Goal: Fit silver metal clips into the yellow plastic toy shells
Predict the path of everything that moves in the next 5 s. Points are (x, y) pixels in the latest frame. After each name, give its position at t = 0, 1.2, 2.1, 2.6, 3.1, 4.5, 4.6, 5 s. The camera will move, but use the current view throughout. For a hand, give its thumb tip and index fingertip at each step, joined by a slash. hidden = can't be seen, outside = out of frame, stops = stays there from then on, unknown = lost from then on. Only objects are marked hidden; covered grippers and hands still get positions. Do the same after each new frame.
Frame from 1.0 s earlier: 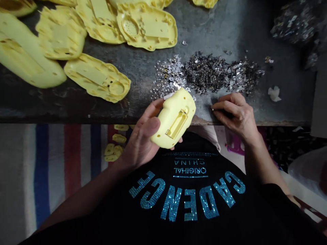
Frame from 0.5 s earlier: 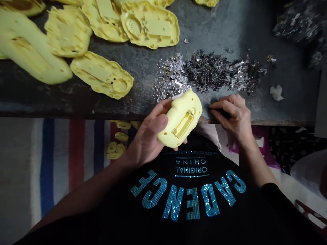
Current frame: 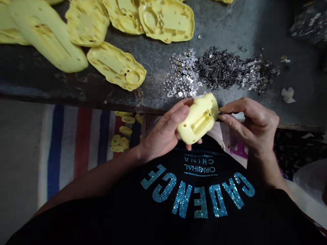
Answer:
yellow plastic toy shell: (198, 118) (199, 119) (241, 141) (157, 130) hidden hidden hidden hidden
yellow plastic toy shell: (167, 19) (167, 19) (167, 19) (167, 19) (170, 6) hidden hidden (196, 111)
small silver metal clip: (220, 113) (213, 115) hidden hidden hidden hidden hidden hidden
left hand: (187, 102)/(200, 104) (192, 99)/(204, 108) (234, 185)/(242, 133) (155, 158)/(146, 125) (111, 127)/(115, 121) unknown
right hand: (217, 116)/(217, 115) (219, 122)/(210, 119) (242, 138)/(261, 110) (215, 83)/(219, 49) (178, 20)/(191, 21) (262, 94)/(257, 97) (254, 94)/(250, 98) (233, 106)/(232, 104)

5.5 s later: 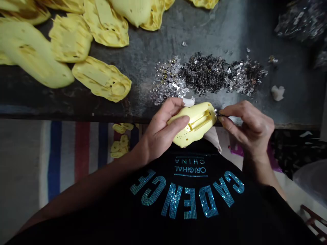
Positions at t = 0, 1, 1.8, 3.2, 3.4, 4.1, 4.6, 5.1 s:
yellow plastic toy shell: (193, 124) (189, 126) (189, 129) (198, 131) (199, 131) (199, 134) (195, 136) (199, 138)
left hand: (194, 116)/(190, 107) (192, 120)/(190, 112) (192, 126)/(190, 114) (201, 138)/(201, 127) (202, 138)/(201, 127) (203, 145)/(201, 131) (192, 127)/(193, 117) (199, 139)/(201, 123)
right hand: (219, 118)/(217, 118) (216, 125)/(207, 120) (218, 120)/(211, 115) (212, 123)/(209, 110) (211, 123)/(209, 111) (206, 129)/(207, 113) (211, 131)/(207, 113) (214, 133)/(211, 114)

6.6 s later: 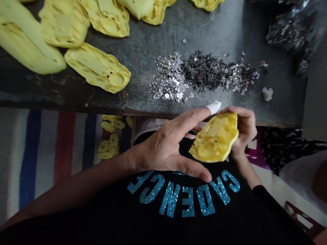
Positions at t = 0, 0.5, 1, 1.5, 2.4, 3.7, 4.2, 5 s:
yellow plastic toy shell: (215, 137) (191, 130) (168, 116) (171, 115) (184, 115) (190, 120) (199, 111) (205, 127)
small silver metal clip: hidden hidden hidden hidden (209, 104) (196, 120) hidden hidden
left hand: (201, 180)/(222, 118) (198, 136)/(199, 122) (163, 113)/(163, 95) (167, 109)/(168, 95) (178, 108)/(182, 97) (183, 113)/(191, 100) (198, 124)/(199, 96) (198, 151)/(199, 133)
right hand: (220, 129)/(227, 113) (200, 129)/(199, 114) (209, 95)/(207, 94) (214, 103)/(214, 105) (211, 107)/(209, 105) (204, 127)/(194, 124) (200, 120)/(203, 96) (187, 127)/(187, 115)

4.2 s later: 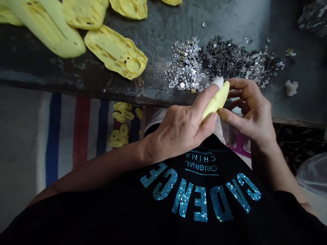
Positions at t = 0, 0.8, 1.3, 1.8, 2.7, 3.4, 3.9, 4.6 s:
yellow plastic toy shell: (217, 101) (222, 118) (161, 95) (174, 93) (192, 105) (202, 113) (201, 112) (219, 116)
small silver metal clip: hidden hidden hidden (211, 96) (216, 112) (211, 107) (214, 107) hidden
left hand: (217, 114)/(217, 85) (213, 143)/(215, 125) (168, 103)/(167, 97) (179, 101)/(173, 87) (189, 99)/(191, 99) (203, 105)/(203, 111) (202, 104)/(201, 109) (229, 136)/(227, 113)
right hand: (217, 112)/(222, 85) (202, 119)/(204, 105) (209, 87)/(207, 88) (215, 97)/(213, 97) (216, 114)/(218, 115) (214, 108)/(219, 105) (214, 110)/(222, 105) (220, 116)/(228, 93)

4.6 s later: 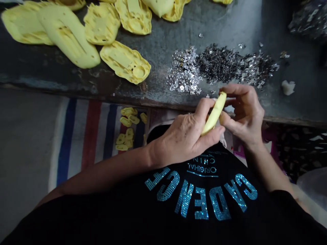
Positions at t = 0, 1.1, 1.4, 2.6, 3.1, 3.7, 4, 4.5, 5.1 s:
yellow plastic toy shell: (215, 114) (163, 124) (111, 130) hidden hidden hidden hidden hidden hidden
yellow plastic toy shell: (125, 62) (125, 62) (125, 62) (219, 101) (189, 106) (204, 112) stops
small silver metal clip: hidden hidden hidden hidden (255, 91) (246, 101) (229, 106) (224, 107) (224, 109)
left hand: (224, 132)/(221, 110) (153, 137)/(149, 127) (111, 141)/(111, 137) (209, 114)/(206, 103) (194, 95)/(186, 96) (208, 99)/(196, 103) (203, 99)/(193, 106) (204, 103)/(192, 111) (201, 103)/(191, 111)
right hand: (217, 114)/(222, 93) (189, 104)/(187, 71) (152, 82)/(145, 74) (234, 107)/(226, 98) (257, 93)/(257, 92) (245, 105)/(246, 102) (229, 115)/(227, 110) (226, 116)/(219, 113) (228, 119)/(220, 110)

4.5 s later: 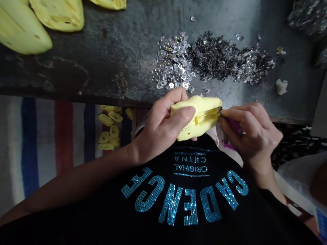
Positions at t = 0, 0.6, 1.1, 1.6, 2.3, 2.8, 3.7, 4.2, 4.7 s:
yellow plastic toy shell: (197, 117) (197, 117) (201, 118) (221, 146) (225, 153) (197, 116) (231, 107) (230, 102) (164, 115)
left hand: (198, 107)/(185, 116) (195, 108)/(183, 116) (203, 119)/(187, 126) (200, 194)/(237, 124) (200, 194)/(249, 132) (200, 118)/(195, 113) (204, 101)/(190, 108) (192, 102)/(194, 96) (161, 148)/(150, 88)
right hand: (222, 120)/(214, 117) (224, 123)/(216, 115) (216, 121)/(221, 101) (229, 134)/(248, 112) (234, 140)/(259, 118) (211, 137)/(218, 103) (237, 114)/(243, 98) (238, 109)/(240, 94) (202, 126)/(201, 115)

